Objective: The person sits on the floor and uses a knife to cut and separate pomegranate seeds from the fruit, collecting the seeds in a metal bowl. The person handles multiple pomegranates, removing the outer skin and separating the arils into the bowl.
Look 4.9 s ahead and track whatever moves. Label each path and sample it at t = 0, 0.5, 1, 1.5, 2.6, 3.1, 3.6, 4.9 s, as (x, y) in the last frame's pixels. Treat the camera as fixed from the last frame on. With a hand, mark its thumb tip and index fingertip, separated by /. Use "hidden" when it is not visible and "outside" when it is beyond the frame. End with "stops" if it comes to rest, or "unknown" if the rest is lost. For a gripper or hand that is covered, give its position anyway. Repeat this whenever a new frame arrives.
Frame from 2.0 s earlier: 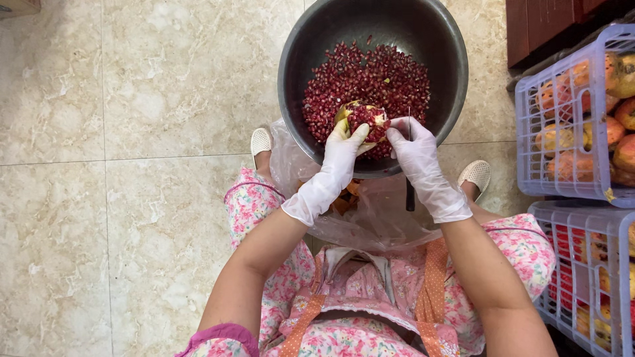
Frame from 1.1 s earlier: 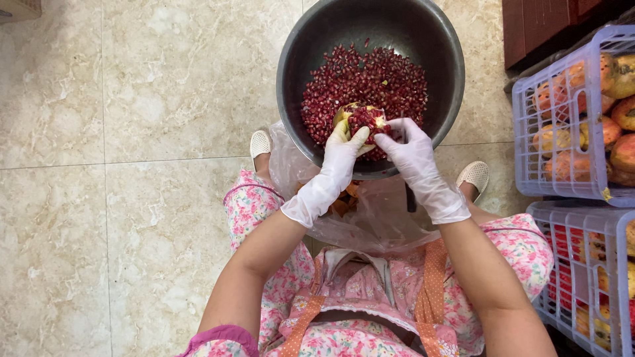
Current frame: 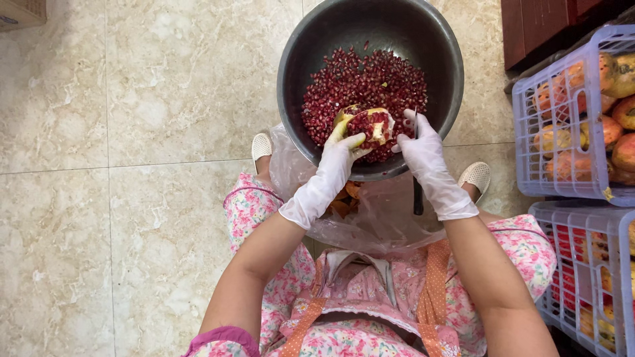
black-handled knife: (417, 164) (425, 163) (446, 167) (425, 161) (419, 127) (412, 124) (414, 123) (398, 139)
opened yellow pomegranate: (367, 128) (367, 133) (360, 132) (351, 141) (360, 114) (372, 116) (366, 120) (366, 112)
left hand: (362, 135)/(357, 114) (361, 138)/(360, 117) (346, 197)/(354, 196) (347, 147)/(318, 146) (353, 118)/(346, 102) (367, 134)/(366, 102) (343, 101)/(359, 100) (368, 130)/(358, 111)
right hand: (400, 136)/(405, 112) (407, 120)/(407, 114) (476, 129)/(439, 135) (406, 132)/(403, 133) (402, 106)/(397, 94) (391, 96)/(376, 99) (399, 94)/(383, 103) (395, 151)/(411, 127)

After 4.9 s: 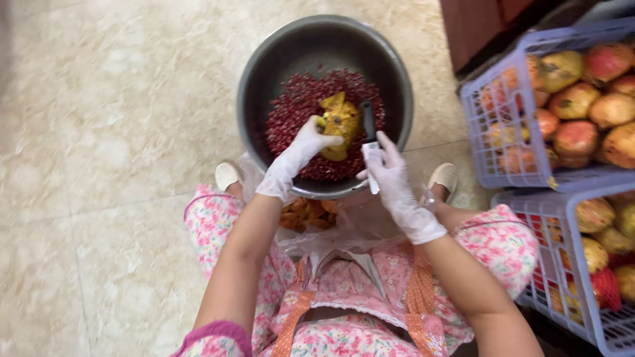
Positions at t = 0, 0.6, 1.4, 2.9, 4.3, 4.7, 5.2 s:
black-handled knife: (370, 145) (334, 156) (340, 166) (342, 174) (373, 146) (354, 145) (355, 147)
opened yellow pomegranate: (338, 124) (325, 122) (340, 121) (343, 121) (345, 112) (340, 123) (331, 126)
left hand: (342, 140)/(331, 123) (314, 124)/(331, 128) (323, 122)/(337, 123) (328, 131)/(341, 128) (331, 133)/(342, 131) (337, 128)/(342, 124) (319, 134)/(332, 119)
right hand: (368, 156)/(380, 133) (335, 169)/(331, 166) (341, 181)/(338, 188) (344, 193)/(340, 201) (363, 172)/(356, 174) (360, 163)/(356, 170) (360, 165)/(356, 174)

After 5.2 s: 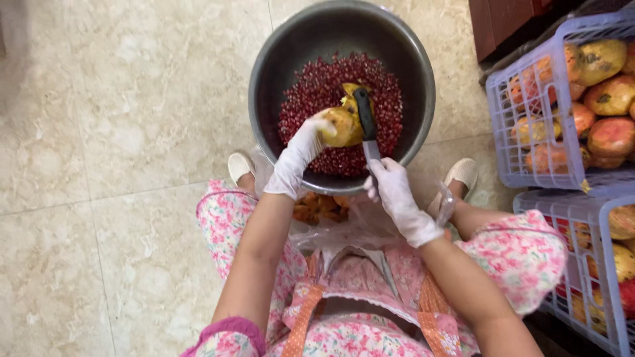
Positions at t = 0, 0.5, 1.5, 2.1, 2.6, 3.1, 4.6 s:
black-handled knife: (369, 140) (377, 135) (389, 133) (381, 136) (378, 138) (378, 120) (358, 141)
opened yellow pomegranate: (343, 117) (348, 107) (356, 102) (359, 99) (337, 95) (335, 95) (345, 107)
left hand: (332, 126)/(345, 110) (355, 129)/(343, 105) (349, 123)/(353, 98) (373, 120)/(353, 104) (332, 95)/(342, 104) (318, 106)/(337, 99) (333, 108)/(344, 107)
right hand: (374, 159)/(369, 168) (382, 155)/(376, 162) (393, 152)/(388, 159) (380, 157)/(375, 159) (379, 154)/(374, 159) (367, 154)/(368, 157) (354, 168)/(352, 171)

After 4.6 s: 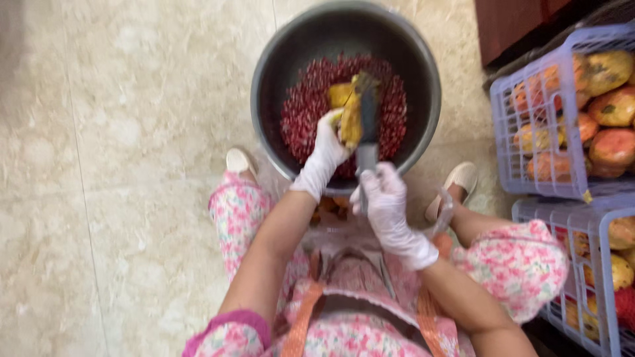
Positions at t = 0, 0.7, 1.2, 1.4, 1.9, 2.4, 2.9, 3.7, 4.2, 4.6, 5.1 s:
black-handled knife: (367, 143) (372, 145) (379, 127) (377, 132) (372, 137) (387, 128) (378, 141) (397, 130) (393, 137) (376, 122) (371, 133)
opened yellow pomegranate: (352, 107) (359, 105) (355, 110) (357, 110) (354, 112) (355, 100) (349, 102) (344, 106) (343, 103) (343, 96) (343, 105)
left hand: (340, 108)/(352, 107) (353, 115)/(358, 106) (357, 107)/(362, 104) (352, 115)/(357, 105) (341, 114)/(350, 110) (351, 124)/(355, 93) (356, 104)/(347, 103) (366, 116)/(360, 110) (354, 103)/(350, 102) (332, 101)/(350, 101) (340, 100)/(351, 98)
right hand: (362, 169)/(359, 172) (374, 163)/(369, 166) (382, 147)/(376, 154) (379, 149)/(369, 156) (378, 157)/(373, 164) (389, 150)/(383, 156) (382, 163)/(374, 169) (405, 155)/(394, 161) (399, 158)/(390, 164) (373, 159)/(369, 160) (372, 161)/(365, 168)

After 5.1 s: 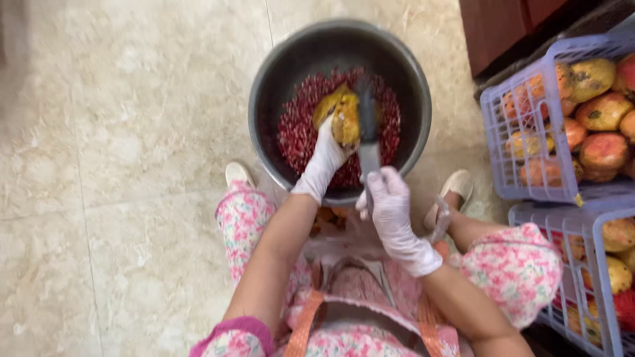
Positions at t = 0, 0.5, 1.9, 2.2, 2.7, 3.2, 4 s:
black-handled knife: (368, 142) (363, 148) (384, 131) (368, 147) (383, 134) (386, 131) (412, 117)
opened yellow pomegranate: (340, 114) (345, 115) (350, 105) (345, 109) (348, 104) (354, 110) (347, 116)
left hand: (338, 110)/(349, 108) (336, 107)/(348, 105) (355, 124)/(357, 112) (352, 118)/(355, 111) (353, 119)/(352, 107) (349, 133)/(348, 100) (345, 114)/(357, 112)
right hand: (370, 169)/(363, 176) (367, 172)/(360, 180) (383, 163)/(373, 169) (375, 168)/(366, 175) (387, 149)/(380, 157) (394, 155)/(389, 159) (401, 161)/(394, 161)

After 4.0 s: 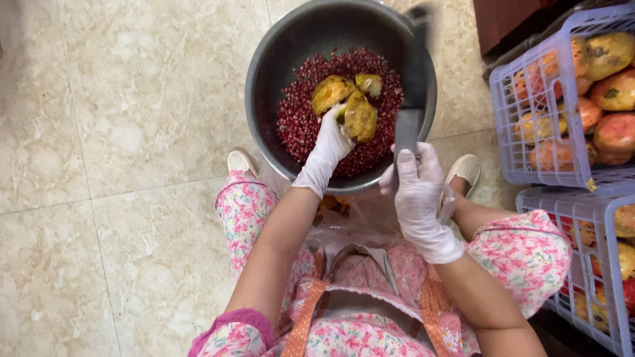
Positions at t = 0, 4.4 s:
black-handled knife: (411, 107) (381, 136)
left hand: (344, 105)/(356, 102) (334, 109)/(327, 107)
right hand: (400, 153)/(393, 153) (352, 251)/(351, 246)

